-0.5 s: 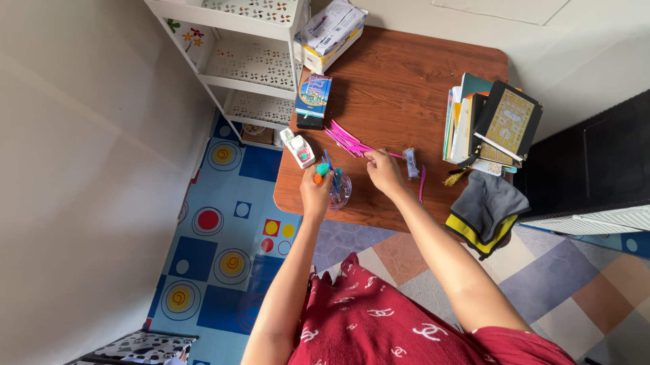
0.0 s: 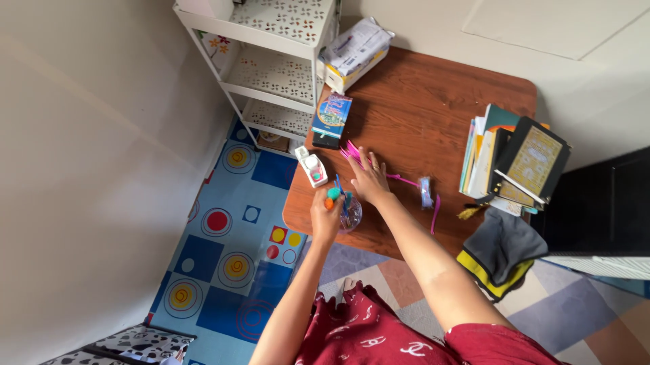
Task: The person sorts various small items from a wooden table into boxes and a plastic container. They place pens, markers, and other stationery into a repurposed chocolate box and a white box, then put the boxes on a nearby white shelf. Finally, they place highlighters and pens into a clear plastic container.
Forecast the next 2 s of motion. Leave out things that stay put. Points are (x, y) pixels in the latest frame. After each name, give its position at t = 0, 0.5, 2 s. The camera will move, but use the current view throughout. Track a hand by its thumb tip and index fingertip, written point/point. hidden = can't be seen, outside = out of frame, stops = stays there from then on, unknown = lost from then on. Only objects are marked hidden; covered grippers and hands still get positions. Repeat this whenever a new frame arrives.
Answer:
bunch of pink pens: (353, 153) (359, 176) (380, 179)
left hand: (344, 196)/(336, 194) (344, 195)/(337, 193) (346, 187)/(342, 181)
right hand: (352, 180)/(349, 157) (373, 202)/(364, 183) (385, 188)/(374, 182)

